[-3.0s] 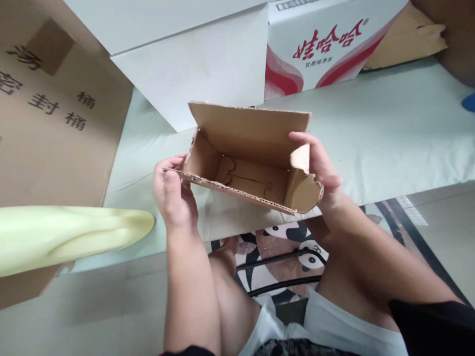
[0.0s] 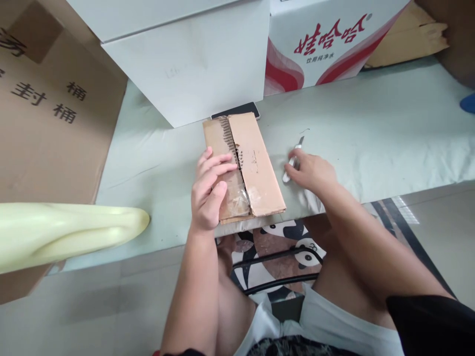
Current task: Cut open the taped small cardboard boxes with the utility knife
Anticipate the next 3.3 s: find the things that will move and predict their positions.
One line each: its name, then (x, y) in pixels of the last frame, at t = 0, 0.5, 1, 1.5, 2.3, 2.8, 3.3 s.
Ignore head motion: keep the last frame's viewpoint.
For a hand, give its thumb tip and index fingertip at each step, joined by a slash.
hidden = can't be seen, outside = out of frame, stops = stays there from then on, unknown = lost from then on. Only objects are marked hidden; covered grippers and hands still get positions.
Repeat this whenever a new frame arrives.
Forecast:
small brown cardboard box: (243, 166) (254, 163) (248, 161) (248, 160) (247, 163) (247, 161) (254, 156)
white utility knife: (292, 162) (400, 135) (349, 191) (349, 191) (355, 192) (351, 179) (385, 176)
left hand: (224, 181)/(238, 169) (241, 179)/(251, 165) (247, 185)/(244, 164) (245, 185)/(249, 170) (245, 187)/(250, 171) (245, 188)/(249, 171) (271, 198)/(247, 165)
right hand: (288, 164)/(290, 160) (340, 125)/(348, 125) (280, 178)/(275, 180) (277, 190)/(286, 194) (278, 193)/(288, 196) (283, 197)/(296, 201) (311, 143)/(329, 148)

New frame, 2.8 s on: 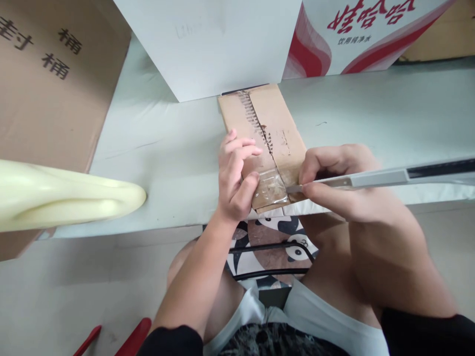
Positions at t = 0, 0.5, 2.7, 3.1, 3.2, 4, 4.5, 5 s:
small brown cardboard box: (262, 145) (272, 140) (261, 188) (250, 168) (246, 162) (253, 158) (252, 162) (250, 165)
white utility knife: (386, 178) (423, 179) hidden (321, 146) stops
left hand: (257, 175)/(262, 157) (284, 189)/(262, 149) unknown
right hand: (299, 189)/(314, 196) (342, 131)/(361, 140) (341, 132)/(327, 118) (330, 138)/(326, 125) (322, 143)/(315, 132) (317, 138)/(311, 141) (325, 135)/(314, 144) (360, 130)/(334, 154)

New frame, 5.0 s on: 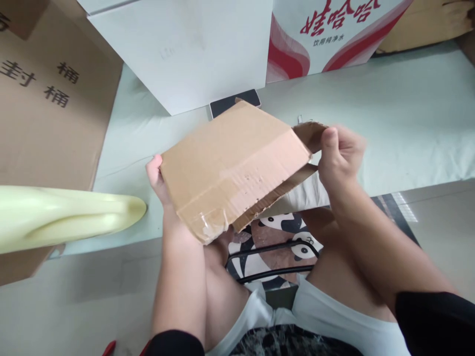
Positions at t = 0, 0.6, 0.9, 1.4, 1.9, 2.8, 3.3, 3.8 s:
small brown cardboard box: (236, 168) (235, 173) (239, 174) (236, 178) (232, 167) (246, 150) (226, 175) (228, 172)
right hand: (331, 126)/(316, 150) (331, 123)/(307, 143) (328, 126)/(310, 150) (301, 152)/(305, 155) unknown

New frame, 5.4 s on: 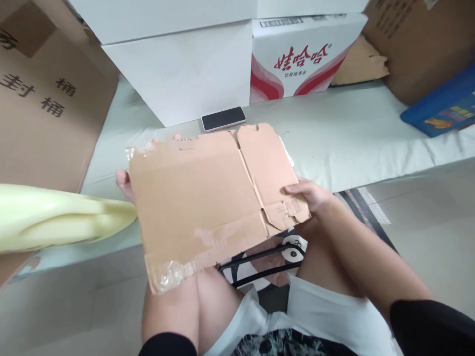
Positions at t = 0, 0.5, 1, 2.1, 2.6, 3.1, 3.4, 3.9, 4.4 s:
small brown cardboard box: (217, 200) (452, 83) (402, 13) (350, 75) stops
small brown cardboard box with torn patch: hidden hidden hidden (66, 60) (66, 85) (66, 104) (66, 115) (81, 134) (222, 156)
right hand: (283, 186)/(273, 189) (411, 145)/(432, 148) (359, 68)/(357, 69) (113, 123)/(108, 118) unknown

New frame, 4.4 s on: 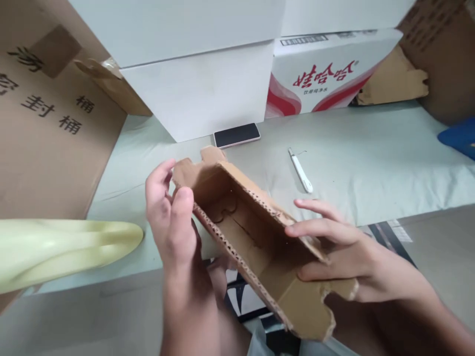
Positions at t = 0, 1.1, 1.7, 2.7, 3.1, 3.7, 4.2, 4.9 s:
white utility knife: (301, 171) (301, 171) (301, 171) (301, 171) (294, 168) (371, 149) (387, 177) (370, 196)
small brown cardboard box with torn patch: (256, 242) (239, 243) (229, 181) (279, 181) (274, 185) (269, 187) (261, 188) (271, 180)
left hand: (190, 185)/(179, 164) (214, 204)/(221, 187) (159, 186)/(176, 187) (251, 208)/(257, 190) (247, 210)/(254, 191) (249, 208)/(258, 190) (253, 209)/(257, 191) (260, 208)/(267, 188)
right hand: (313, 293)/(298, 282) (296, 280)/(266, 255) (285, 237)/(254, 202) (309, 196)/(295, 176) (295, 184)/(291, 179) (350, 178)/(350, 155) (374, 175)/(349, 183) (298, 182)/(290, 185)

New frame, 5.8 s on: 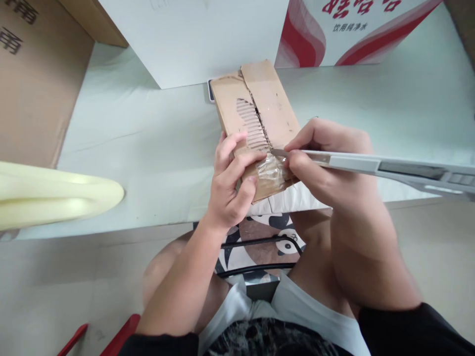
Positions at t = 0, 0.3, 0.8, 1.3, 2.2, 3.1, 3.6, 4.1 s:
white utility knife: (375, 166) (380, 162) (381, 156) (382, 154) (379, 153) (372, 155) (393, 148) (414, 131)
left hand: (255, 179)/(269, 158) (255, 180)/(267, 158) (254, 182)/(268, 159) (257, 182)/(266, 160) (255, 185)/(268, 160) (255, 186)/(268, 163) (274, 203)/(267, 157) unknown
right hand: (294, 157)/(291, 160) (299, 158)/(296, 163) (299, 161)/(298, 167) (301, 163)/(301, 171) (297, 169)/(302, 177) (286, 170)/(307, 187) (299, 172)/(310, 185) (305, 171)/(331, 182)

